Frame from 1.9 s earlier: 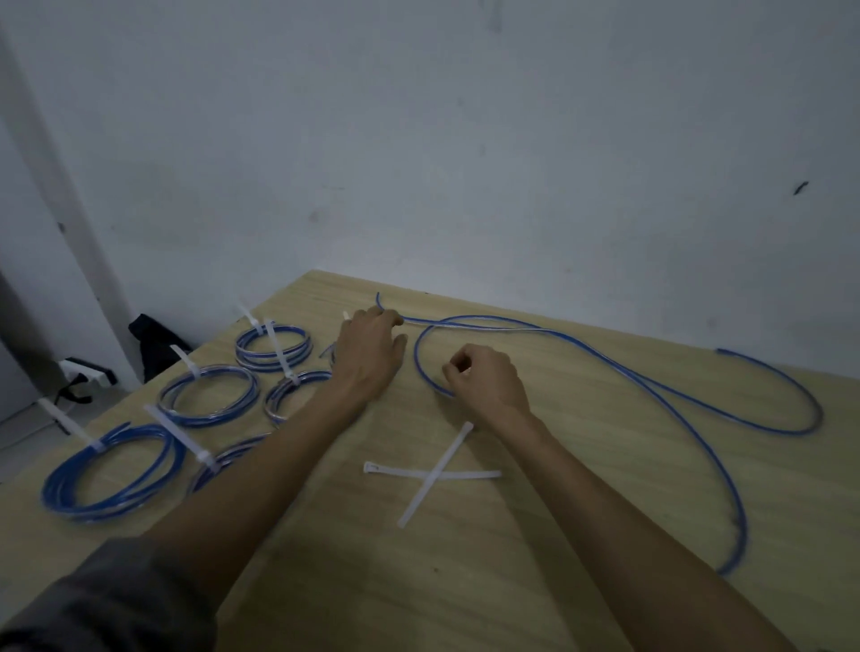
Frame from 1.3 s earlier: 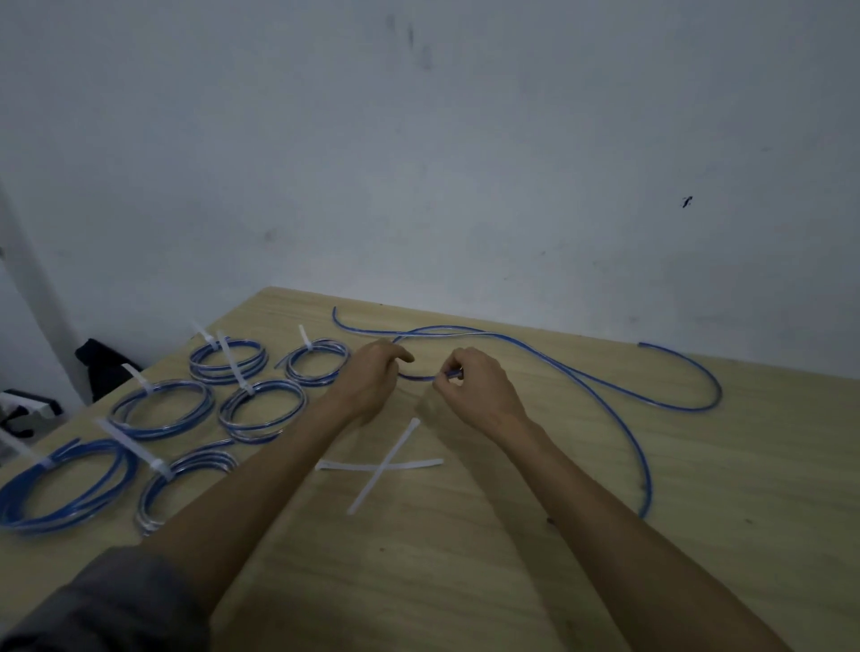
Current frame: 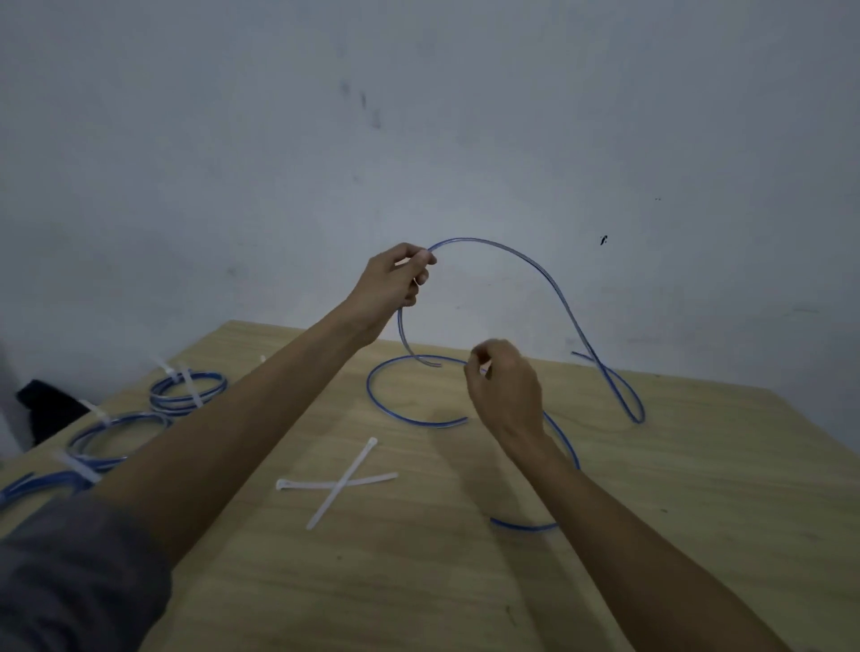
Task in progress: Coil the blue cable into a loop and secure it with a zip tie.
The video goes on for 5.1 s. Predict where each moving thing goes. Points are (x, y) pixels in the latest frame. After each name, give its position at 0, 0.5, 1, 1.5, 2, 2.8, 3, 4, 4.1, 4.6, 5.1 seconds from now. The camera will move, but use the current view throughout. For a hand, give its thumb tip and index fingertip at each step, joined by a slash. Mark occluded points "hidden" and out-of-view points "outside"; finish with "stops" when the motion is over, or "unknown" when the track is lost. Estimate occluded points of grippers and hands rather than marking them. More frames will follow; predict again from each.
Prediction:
long blue cable: (537, 266) (601, 341) (512, 352) (500, 380) (552, 408) (443, 427) (416, 448) (451, 473) (455, 474) (445, 446) (448, 454)
left hand: (424, 254)/(433, 267) (465, 297)/(476, 318) (432, 471)/(475, 448) (430, 500)/(453, 497) (455, 451)/(428, 462) (414, 427)/(425, 446) (408, 434)/(425, 431) (405, 422)/(405, 461) (410, 425)/(411, 463) (375, 385)/(386, 434) (403, 406)/(406, 426)
right hand: (476, 358)/(473, 358) (500, 298)/(513, 304) (533, 351)/(569, 388) (521, 383)/(564, 426) (529, 399)/(509, 405) (470, 478)/(435, 473) (450, 511)/(419, 509) (525, 507)/(557, 548) (531, 509)/(564, 549) (492, 510)/(514, 555) (508, 508)/(525, 555)

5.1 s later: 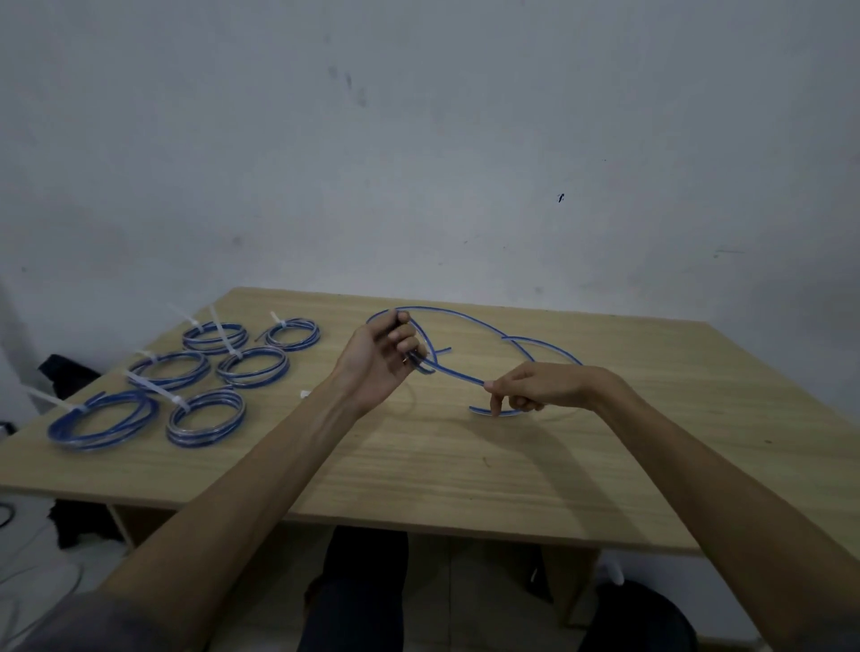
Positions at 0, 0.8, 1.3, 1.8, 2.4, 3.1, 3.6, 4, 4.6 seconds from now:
long blue cable: (437, 366) (440, 353) (420, 294) (408, 283) (413, 316) (411, 297) (413, 311) (395, 271) (426, 333)
left hand: (400, 313)/(403, 323) (441, 389)/(413, 415) (431, 341)/(417, 368) (415, 301)/(423, 330) (397, 292)/(418, 305) (379, 277)/(386, 290) (388, 273)/(371, 291) (370, 245)/(358, 264) (420, 320)/(405, 344)
right hand: (482, 384)/(495, 417) (476, 346)/(477, 352) (460, 293)/(469, 308) (452, 308)/(440, 302) (420, 336)/(416, 352) (413, 333)/(411, 366) (441, 381)/(457, 396) (435, 396)/(453, 410) (479, 357)/(496, 375)

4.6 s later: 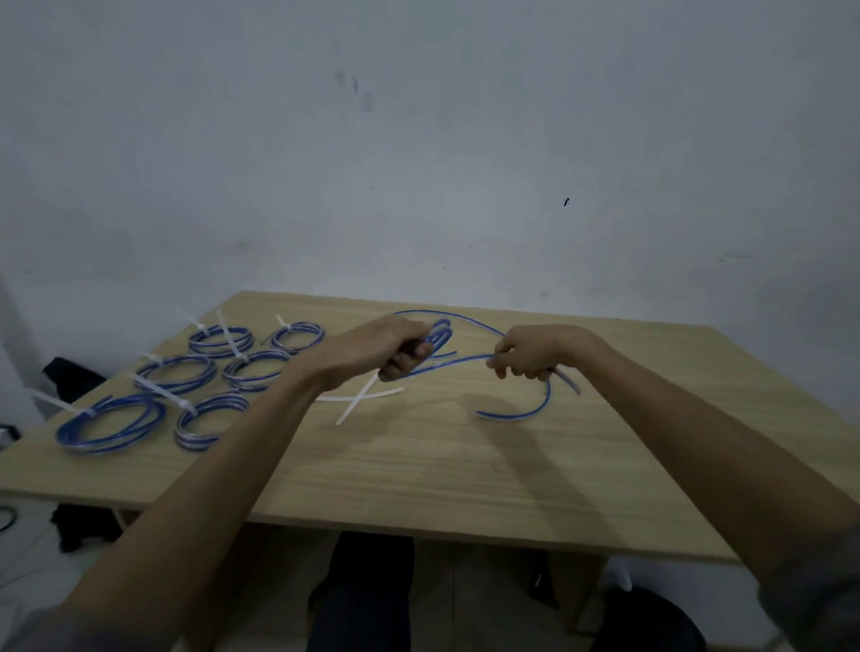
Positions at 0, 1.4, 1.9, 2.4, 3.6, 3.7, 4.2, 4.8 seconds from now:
long blue cable: (435, 337) (428, 376) (441, 418) (425, 424) (364, 434) stops
left hand: (430, 324)/(416, 348) (441, 343)/(441, 373) (437, 324)/(445, 381) (419, 343)/(419, 366) (356, 394)/(365, 401) (354, 396)/(367, 397) (357, 397)/(370, 390) (351, 396)/(353, 422)
right hand: (488, 361)/(504, 379) (423, 382)/(430, 334) (440, 359)/(445, 383) (422, 384)/(428, 380) (374, 391)/(366, 409) (374, 391)/(366, 406) (377, 391)/(367, 408) (370, 393)/(362, 403)

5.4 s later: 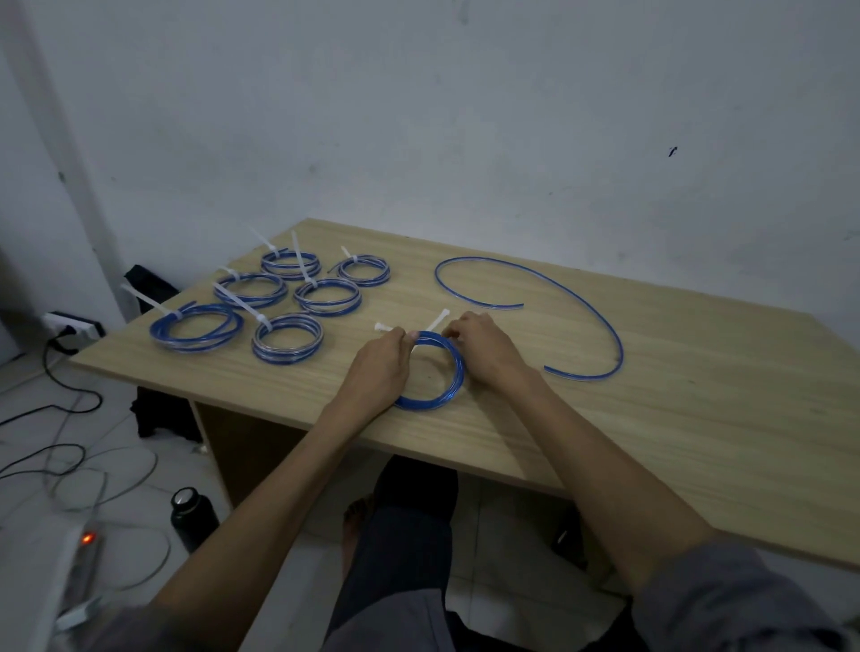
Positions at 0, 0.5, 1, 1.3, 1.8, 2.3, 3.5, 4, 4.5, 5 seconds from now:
long blue cable: (427, 371) (427, 370) (428, 366) (429, 363) (405, 322) (415, 336) (425, 354) (429, 355) (430, 357) (435, 360)
white zip tie: (387, 328) (426, 320) (458, 315) (478, 294) (427, 318) (423, 316) (429, 295) (435, 297) (435, 304) (437, 314)
left hand: (414, 329)/(407, 356) (412, 326)/(407, 355) (413, 323)/(408, 351) (410, 319)/(407, 347) (370, 295)/(383, 315) (385, 289)/(400, 323) (416, 305)/(426, 310) (421, 306)/(432, 307) (425, 306)/(435, 311) (425, 310)/(429, 331)
right hand: (447, 336)/(446, 333) (471, 335)/(466, 341) (488, 312)/(479, 315) (510, 289)/(502, 285) (466, 323)/(459, 321) (449, 326)/(444, 320) (425, 307)/(440, 291) (430, 309)/(429, 285) (434, 299)/(434, 297) (443, 294)/(447, 295)

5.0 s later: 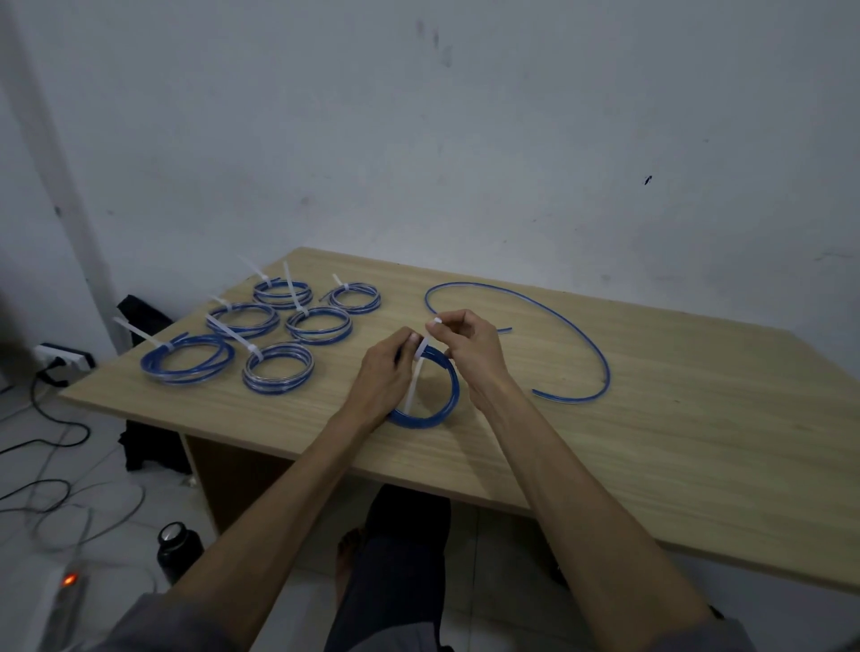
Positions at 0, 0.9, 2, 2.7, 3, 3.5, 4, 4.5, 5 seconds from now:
white zip tie: (425, 341) (434, 338) (440, 343) (446, 341) (446, 340) (445, 344) (442, 336) stops
left hand: (413, 337)/(417, 358) (430, 339)/(430, 361) (441, 345)/(431, 369) (427, 341)/(434, 366) (424, 346)/(422, 364) (427, 348)/(427, 360) (424, 345)/(426, 356) (424, 343)/(432, 345) (427, 349)/(437, 356)
right hand: (431, 322)/(434, 323) (440, 328)/(430, 329) (447, 332)/(439, 339) (449, 332)/(438, 339) (449, 332)/(438, 340) (450, 328)/(442, 342) (440, 335)/(435, 341) (435, 327)/(431, 332) (441, 324)/(434, 333)

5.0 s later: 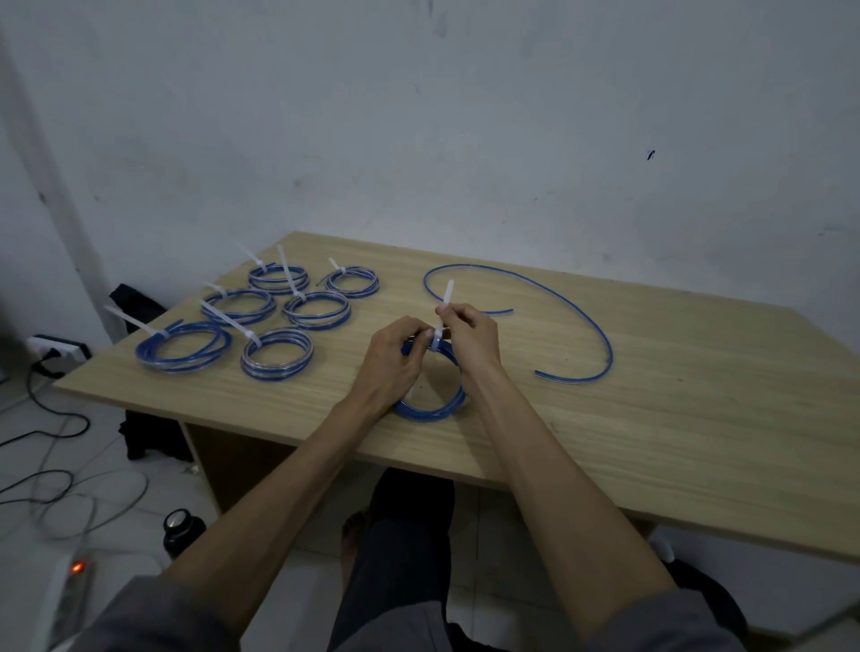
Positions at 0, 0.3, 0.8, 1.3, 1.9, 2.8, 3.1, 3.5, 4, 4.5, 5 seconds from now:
long blue cable: (431, 380) (427, 379) (428, 379) (432, 374) (369, 334) (352, 353) stops
short blue cable: (531, 280) (531, 280) (531, 280) (531, 280) (531, 280) (531, 280) (533, 276) (550, 279) (552, 284) (560, 303) (530, 312)
white zip tie: (442, 316) (436, 317) (437, 318) (423, 317) (343, 286) (337, 321) stops
left hand: (428, 332)/(438, 338) (423, 329)/(433, 334) (425, 331)/(435, 337) (425, 333)/(427, 333) (352, 300)/(350, 301) (413, 318)/(401, 310) (440, 309)/(432, 299) (464, 306)/(468, 287) (516, 278)/(514, 289) (499, 316)/(514, 284) (506, 307)/(503, 282)
right hand: (441, 306)/(434, 315) (436, 319)/(429, 326) (435, 318)/(428, 324) (433, 320)/(427, 333) (395, 314)/(392, 319) (463, 304)/(458, 295) (482, 323)/(474, 305) (491, 304)/(491, 307) (578, 261)/(571, 255) (562, 293)/(557, 299) (524, 321)/(521, 316)

